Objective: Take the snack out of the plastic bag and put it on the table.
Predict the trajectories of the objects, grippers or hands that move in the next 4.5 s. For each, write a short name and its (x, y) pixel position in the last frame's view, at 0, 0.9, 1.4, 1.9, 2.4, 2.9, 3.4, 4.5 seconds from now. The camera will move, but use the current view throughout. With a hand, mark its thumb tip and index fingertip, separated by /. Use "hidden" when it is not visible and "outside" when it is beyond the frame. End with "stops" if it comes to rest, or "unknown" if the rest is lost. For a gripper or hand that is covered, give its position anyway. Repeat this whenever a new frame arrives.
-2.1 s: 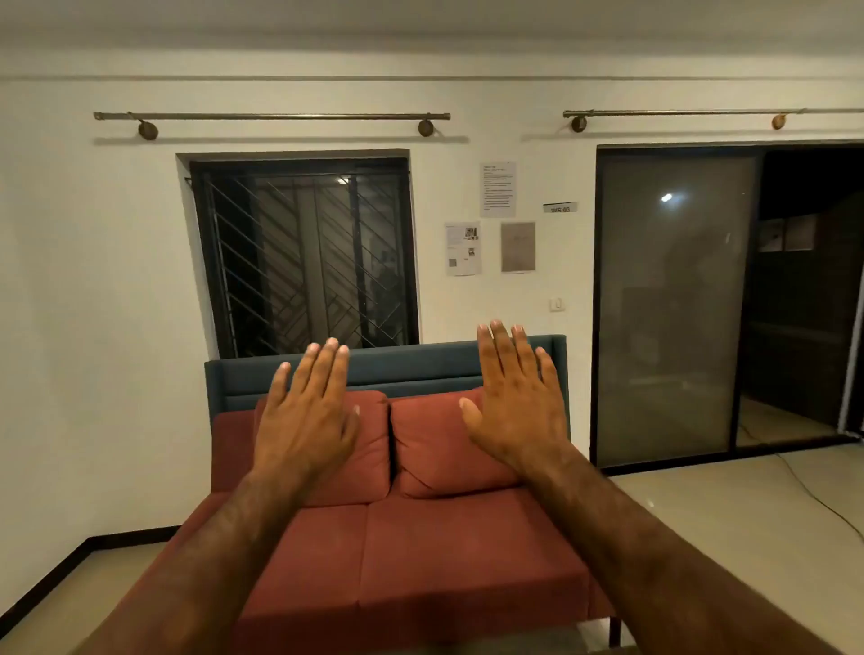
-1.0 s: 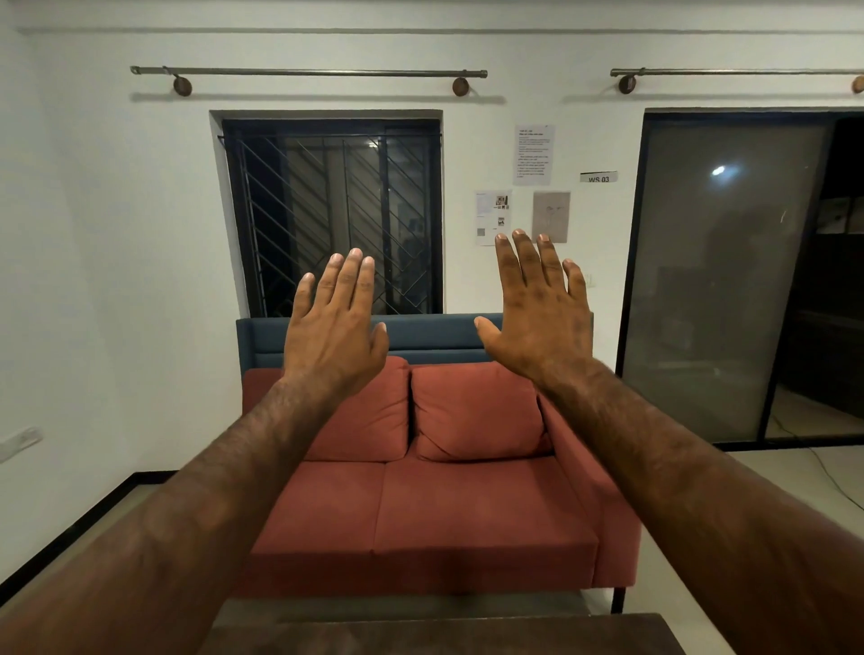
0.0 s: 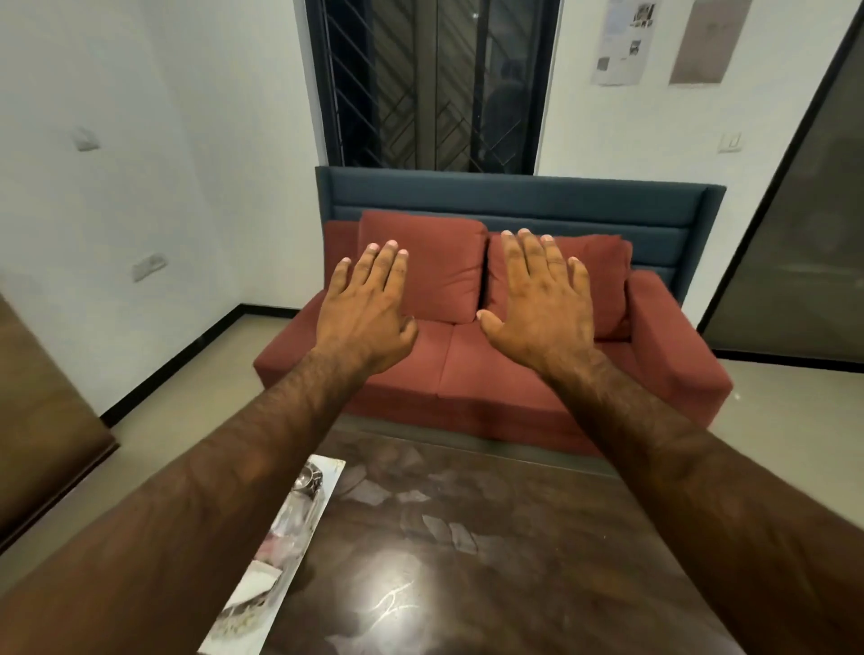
left hand: (406, 317)/(392, 251) (217, 456)/(212, 410) (222, 495)/(216, 453) (231, 520)/(219, 509) (233, 516)/(225, 504) (228, 494)/(234, 504) (248, 494)/(253, 494) (251, 489)/(248, 485)
right hand: (474, 312)/(507, 232) (266, 450)/(295, 388) (255, 491)/(280, 439) (266, 531)/(295, 492) (271, 526)/(290, 518) (288, 495)/(299, 501) (290, 508)/(304, 521) (268, 478)/(253, 479)

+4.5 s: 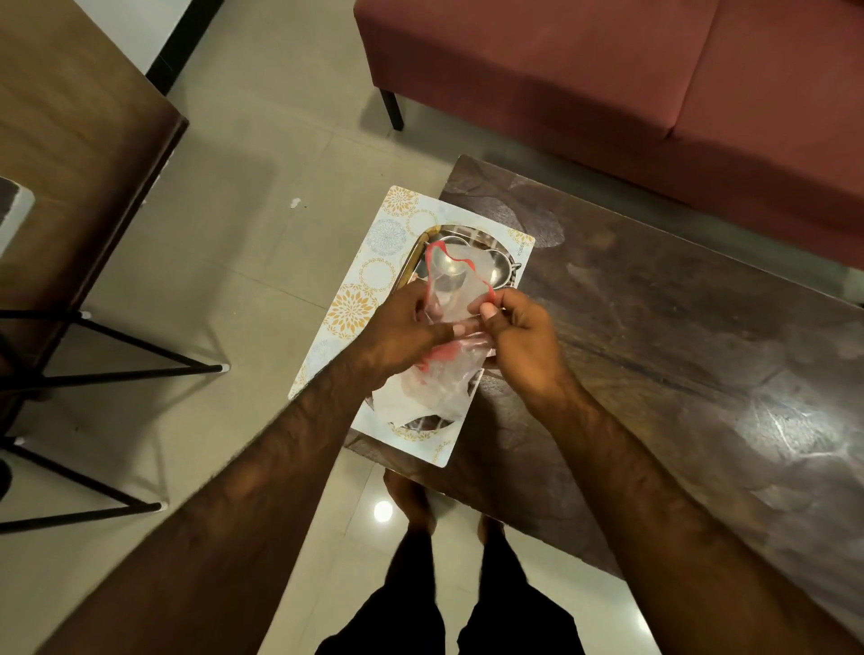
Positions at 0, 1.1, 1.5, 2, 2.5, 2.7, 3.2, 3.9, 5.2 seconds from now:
clear plastic bag with red zip strip: (451, 331) (461, 350) (462, 336) (463, 340) (454, 325) (467, 332) (437, 315) (432, 321) (484, 312)
pink Tedhe Medhe snack packet: hidden (437, 355) (432, 323) (426, 327) (464, 310) (490, 305) (618, 293) (517, 354) (553, 372)
orange Kurkure snack packet: hidden (457, 335) (447, 312) (447, 291) (458, 343) (462, 365) (476, 333) (466, 336) (457, 356)
left hand: (466, 324)/(448, 305) (418, 294)/(409, 285) (412, 293)/(407, 287) (414, 296)/(407, 286) (415, 270)/(404, 267) (426, 270)/(413, 265) (398, 269)/(388, 269) (405, 275)/(381, 259) (420, 315)/(439, 250)
right hand: (490, 307)/(471, 312) (440, 401)/(456, 308) (418, 380)/(417, 351) (427, 342)/(448, 285) (467, 333)/(489, 281) (501, 319)/(502, 277) (643, 287)/(637, 277) (530, 346)/(531, 340) (437, 321)/(451, 308)

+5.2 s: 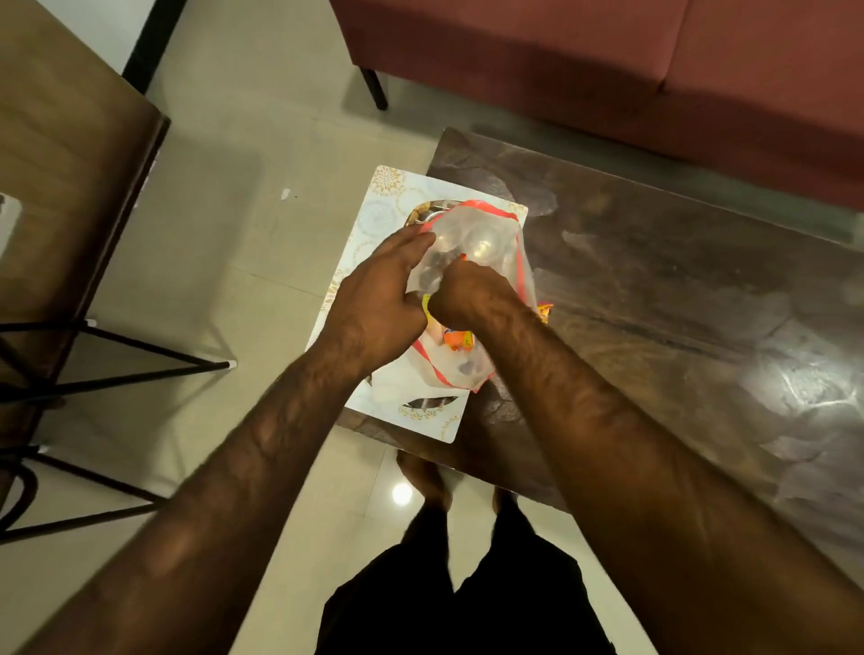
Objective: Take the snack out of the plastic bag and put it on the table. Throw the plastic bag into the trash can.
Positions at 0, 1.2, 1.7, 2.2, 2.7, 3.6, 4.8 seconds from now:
clear plastic bag with red zip strip: (475, 284) (435, 293) (441, 296) (447, 301) (455, 301) (400, 319) (591, 382)
orange Kurkure snack packet: (452, 330) (483, 285) (599, 335) (511, 393) stops
left hand: (412, 292)/(426, 224) (432, 281)/(417, 220) (394, 296)/(407, 236) (399, 300)/(418, 236) (438, 277)/(403, 208) (348, 326)/(364, 295) (594, 327)/(620, 329)
right hand: (431, 298)/(445, 284) (471, 262)/(483, 238) (588, 339)/(587, 319) (504, 392)/(509, 375) (494, 368)/(535, 315) (485, 298)/(519, 274) (582, 329)/(577, 334)

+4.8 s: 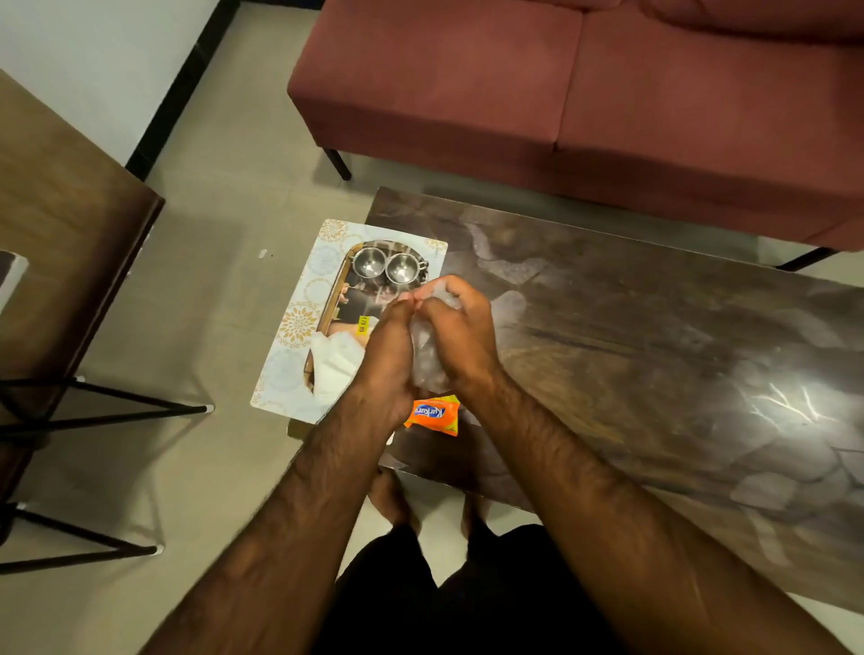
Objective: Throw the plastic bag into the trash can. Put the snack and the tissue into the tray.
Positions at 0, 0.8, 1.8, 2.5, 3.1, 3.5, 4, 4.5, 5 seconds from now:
clear plastic bag with red zip strip: (429, 340) (497, 386) outside outside outside outside outside outside hidden
left hand: (421, 298)/(447, 302) (526, 383)/(558, 388) outside outside outside outside outside outside (823, 411)/(837, 375)
right hand: (418, 303)/(413, 306) (527, 440)/(522, 377) outside outside outside outside outside outside (846, 418)/(835, 366)

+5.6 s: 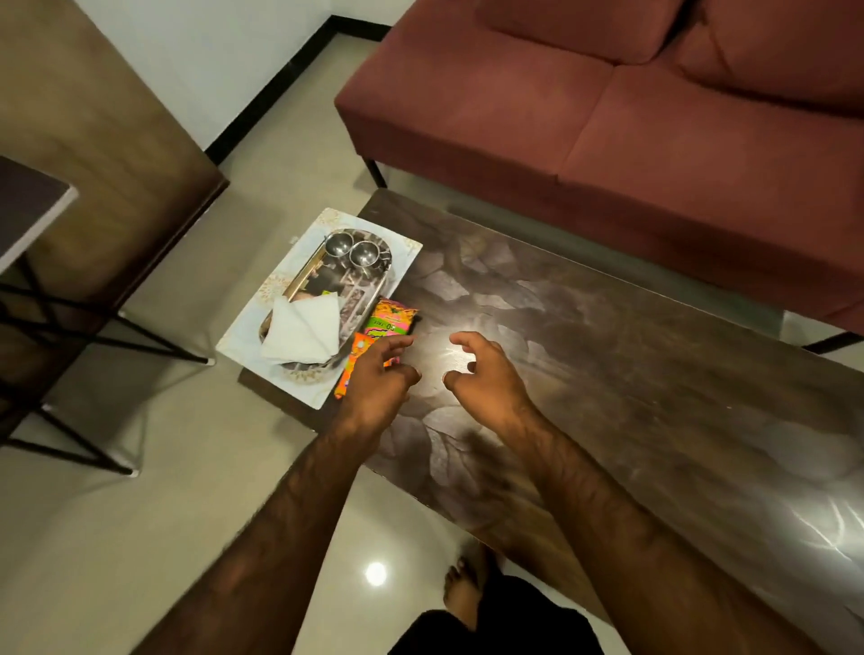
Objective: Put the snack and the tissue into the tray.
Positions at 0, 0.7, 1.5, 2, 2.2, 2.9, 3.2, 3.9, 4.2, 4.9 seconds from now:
pink Tedhe Medhe snack packet: (390, 321) (390, 321) (390, 321) (390, 321) (390, 321) (390, 321) (390, 321) (396, 316) (384, 300) (355, 313)
orange Kurkure snack packet: (354, 362) (354, 362) (354, 362) (365, 370) (363, 363) (310, 293) (308, 292) (305, 283) (302, 278) (292, 273)
white paper tissue: (302, 330) (302, 330) (302, 330) (312, 336) (310, 332) (293, 335) (288, 328) (277, 312) stops
left hand: (414, 374)/(415, 340) (339, 330)/(342, 313) (315, 335)/(326, 320) (317, 314)/(340, 302) (311, 311)/(324, 305) (274, 347)/(285, 340) (275, 333)/(282, 330) (293, 314)/(310, 297) (295, 306)/(309, 289) (290, 281)/(294, 275)
right hand: (449, 376)/(449, 336) (373, 339)/(377, 312) (358, 357)/(396, 341) (370, 368)/(406, 357) (369, 352)/(393, 351) (320, 294)/(343, 291) (352, 308)/(374, 302) (378, 320)/(408, 315) (368, 301)/(398, 300) (344, 302)/(357, 307)

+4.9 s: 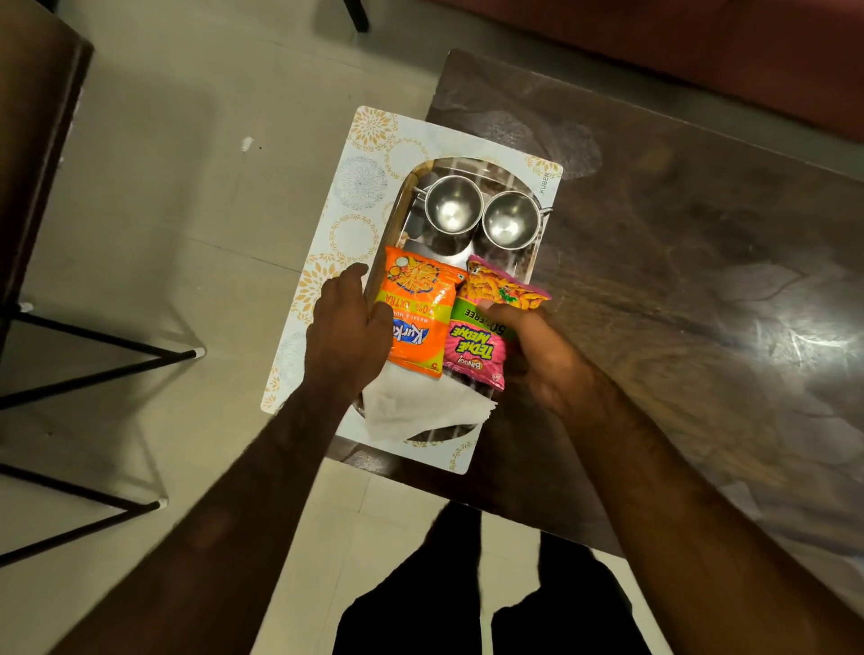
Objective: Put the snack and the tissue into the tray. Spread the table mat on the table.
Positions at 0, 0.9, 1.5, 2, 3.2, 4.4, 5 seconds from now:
pink Tedhe Medhe snack packet: (489, 321) (478, 322) (485, 323) (502, 330) (505, 342) hidden hidden
white table mat with gold and grey circles: (412, 286) (414, 288) (396, 275) (346, 293) hidden (407, 420) (594, 356)
left hand: (379, 299)/(364, 273) (325, 306)/(303, 284) (332, 305)/(308, 276) (229, 269)/(238, 217) unknown
right hand: (475, 312)/(482, 307) (459, 311)/(463, 303) (474, 316)/(472, 314) (492, 318)/(491, 314) (517, 268)/(552, 223) (660, 263)/(682, 236) outside

